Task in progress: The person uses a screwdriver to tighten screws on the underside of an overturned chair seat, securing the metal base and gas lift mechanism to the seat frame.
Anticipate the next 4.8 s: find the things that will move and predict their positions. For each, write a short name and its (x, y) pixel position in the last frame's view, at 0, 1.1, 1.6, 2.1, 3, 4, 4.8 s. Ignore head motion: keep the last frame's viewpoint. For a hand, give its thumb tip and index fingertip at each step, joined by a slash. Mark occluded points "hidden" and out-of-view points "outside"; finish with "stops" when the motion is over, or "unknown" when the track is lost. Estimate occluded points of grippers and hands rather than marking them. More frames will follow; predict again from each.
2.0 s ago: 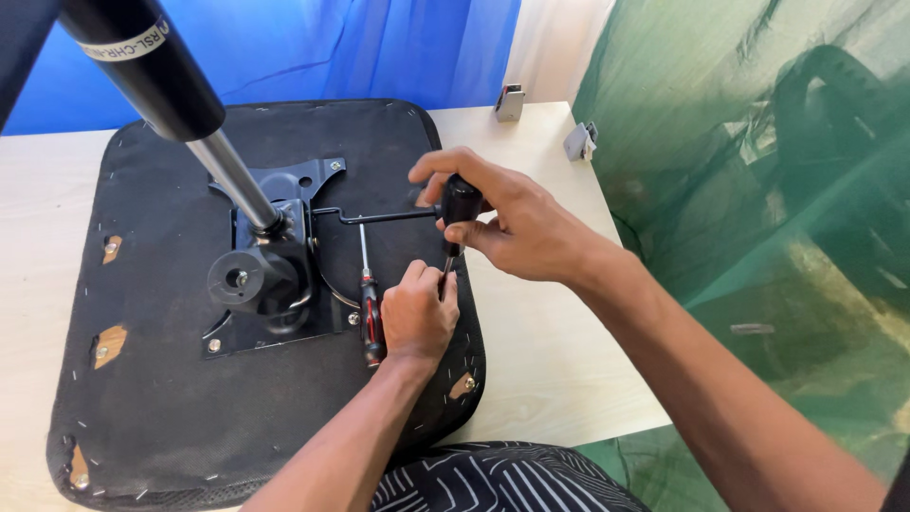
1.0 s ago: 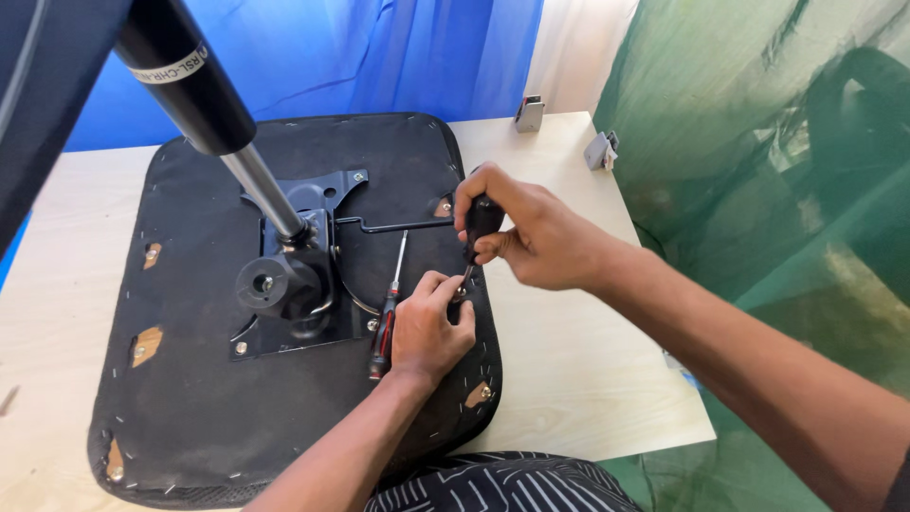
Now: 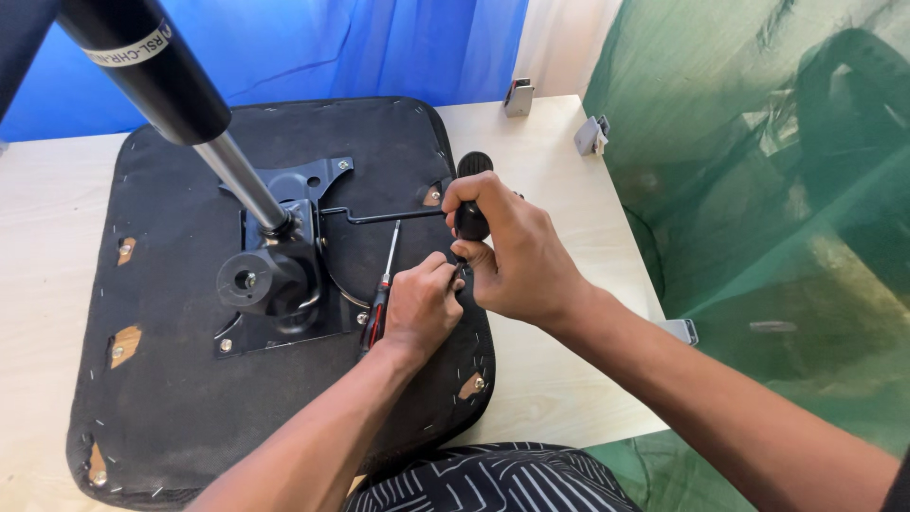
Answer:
black-handled screwdriver: (469, 228) (467, 222) (512, 222) (538, 300) (570, 360) (512, 381) (516, 372)
left hand: (460, 279)/(455, 283) (460, 289)/(455, 279) (463, 280)/(458, 269) (469, 334)/(469, 329) (468, 376)/(467, 347) (475, 380)/(472, 376) (483, 381)/(473, 380)
right hand: (463, 241)/(456, 206) (458, 229)/(461, 194) (487, 225)/(514, 171) (515, 313)/(536, 266) (550, 369)/(575, 333) (476, 405)/(506, 314) (505, 390)/(505, 355)

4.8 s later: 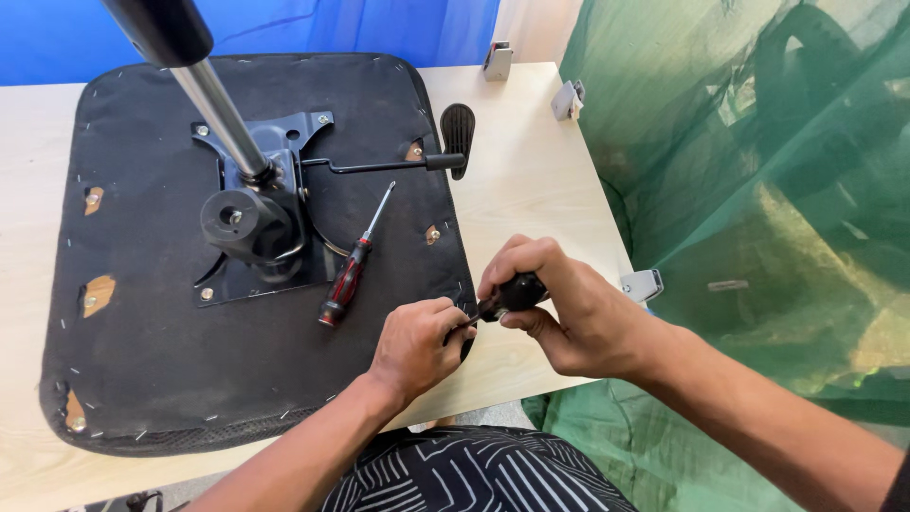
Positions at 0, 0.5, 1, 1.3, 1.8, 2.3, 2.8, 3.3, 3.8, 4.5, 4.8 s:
black-handled screwdriver: (512, 297) (514, 293) (501, 305) (509, 301) (534, 303) (553, 262) (543, 276) (544, 287) (529, 291) (499, 286) (506, 288)
left hand: (472, 329)/(462, 329) (471, 328)/(461, 328) (522, 318)/(506, 311) (512, 308)/(497, 328) (498, 325)/(497, 319) (479, 333)/(477, 328) (464, 330)/(467, 322) (470, 333)/(465, 321) (469, 329)/(467, 324) (461, 337)/(470, 332) (473, 339)/(471, 333)
right hand: (501, 318)/(503, 277) (498, 317)/(504, 272) (484, 320)/(494, 277) (485, 307)/(508, 273) (533, 379)/(518, 344) (553, 277)/(570, 292) (547, 269)/(562, 292) (554, 254)/(552, 297) (523, 268)/(527, 305) (499, 314)/(494, 339) (489, 272)/(519, 311)

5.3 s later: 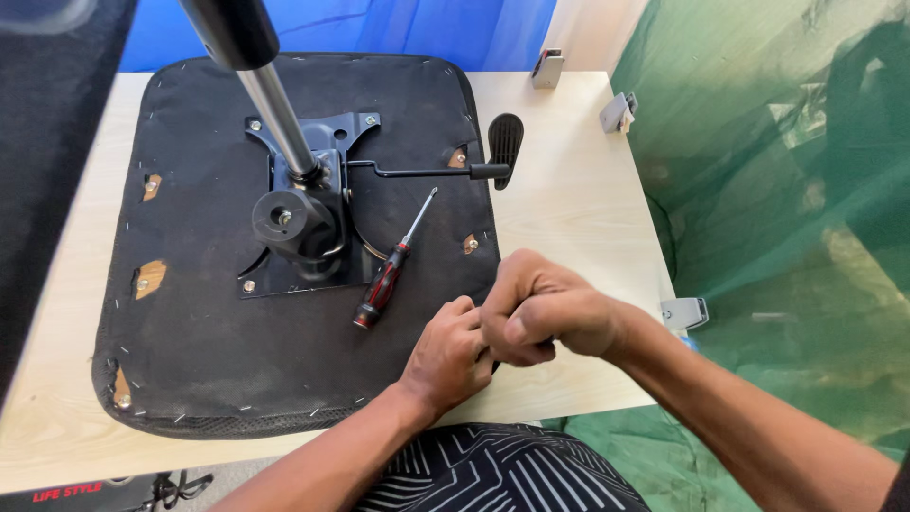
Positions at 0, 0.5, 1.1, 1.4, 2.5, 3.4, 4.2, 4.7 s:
black-handled screwdriver: (532, 327) (534, 323) (545, 318) (557, 318) (599, 300) (546, 309) (524, 318) (520, 312)
right hand: (525, 335)/(545, 358) (521, 300)/(529, 338) (545, 285)/(535, 330) (565, 288)/(543, 330) (636, 254)/(607, 304) (541, 279)/(547, 322) (509, 298)/(527, 331) (506, 285)/(519, 325)

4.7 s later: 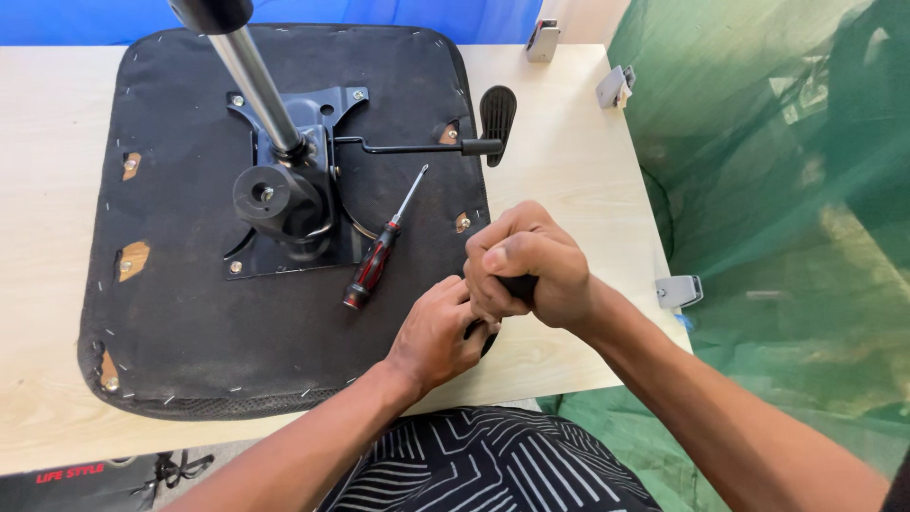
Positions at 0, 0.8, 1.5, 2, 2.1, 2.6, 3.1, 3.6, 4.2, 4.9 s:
black-handled screwdriver: (516, 287) (519, 278) (555, 274) (520, 308) (510, 303) (342, 285) (66, 267) outside outside outside
left hand: (491, 328)/(493, 325) (477, 329)/(484, 329) (473, 331)/(487, 324) (467, 328)/(470, 321) (453, 333)/(454, 322) (356, 379)/(363, 358) (110, 258)/(109, 246) (116, 269)/(115, 260) (123, 263)/(126, 253) (120, 260)/(123, 249)
right hand: (503, 258)/(515, 301) (512, 242)/(514, 289) (567, 234)/(542, 280) (540, 276)/(509, 311) (542, 265)/(507, 297) (378, 243)/(358, 280) (77, 206)/(84, 262) outside outside outside

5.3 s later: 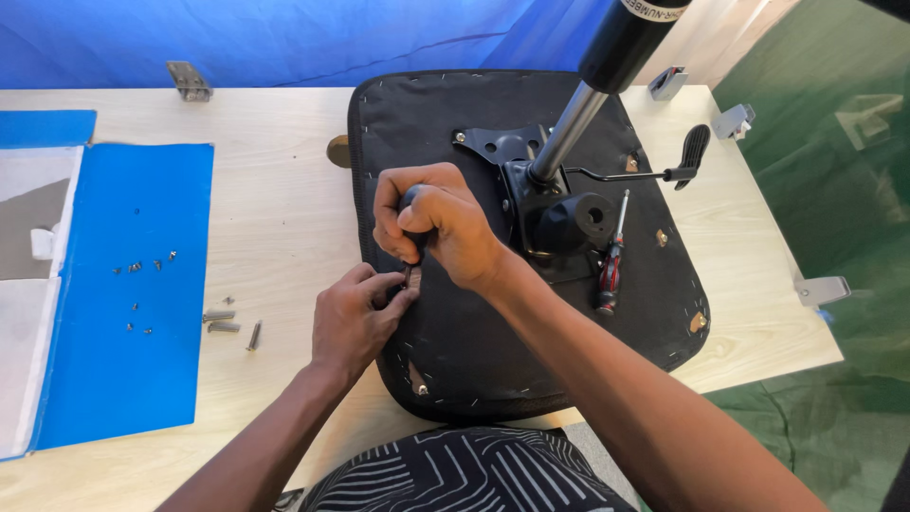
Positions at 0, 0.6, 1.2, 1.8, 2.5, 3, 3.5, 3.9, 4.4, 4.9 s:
black-handled screwdriver: (417, 228) (413, 238) (407, 246) (397, 251) (416, 226) (407, 247) (410, 257) (413, 265) (412, 247) (428, 236)
left hand: (413, 292)/(404, 278) (412, 288)/(403, 276) (416, 279)/(400, 287) (406, 298)/(400, 297) (414, 279)/(405, 287) (415, 284)/(404, 293) (410, 291)/(406, 290) (417, 289)/(405, 289) stops
right hand: (412, 218)/(403, 234) (403, 217)/(387, 234) (391, 215)/(384, 235) (391, 209)/(382, 239) (359, 220)/(412, 249) (369, 196)/(398, 242) (371, 192)/(394, 247) (381, 198)/(405, 245) (373, 206)/(408, 243) (392, 198)/(419, 235)

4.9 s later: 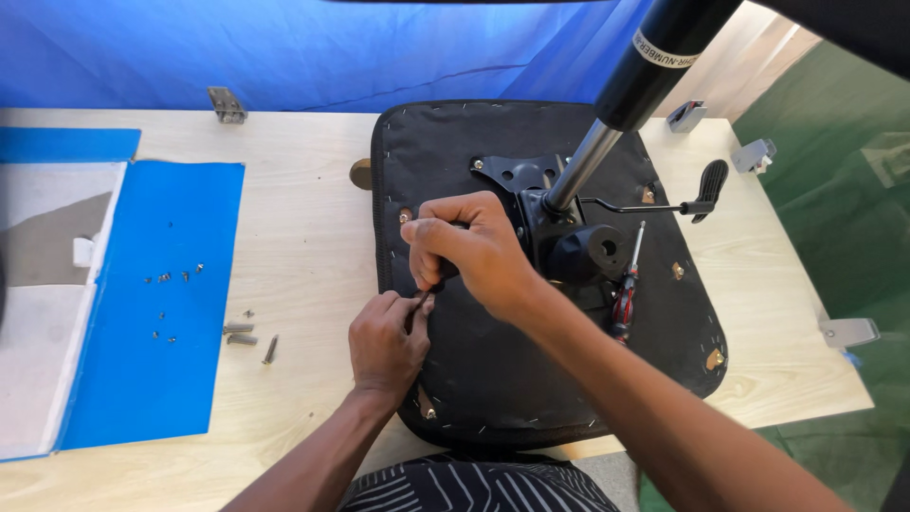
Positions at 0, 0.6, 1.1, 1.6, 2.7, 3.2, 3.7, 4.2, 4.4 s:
black-handled screwdriver: (445, 265) (441, 271) (447, 268) (440, 278) (448, 288) (446, 275) stops
left hand: (428, 300)/(419, 306) (432, 304)/(424, 297) (427, 299)/(418, 309) (427, 303)/(422, 301) (422, 323)/(413, 305) (428, 315)/(418, 299) (426, 309)/(421, 301) stops
right hand: (412, 227)/(436, 263) (398, 208)/(424, 266) (388, 227)/(424, 271) (418, 191)/(435, 253) (419, 230)/(453, 274) (425, 206)/(452, 253) (406, 211)/(437, 258) (408, 241)/(419, 268) (376, 256)/(413, 280)

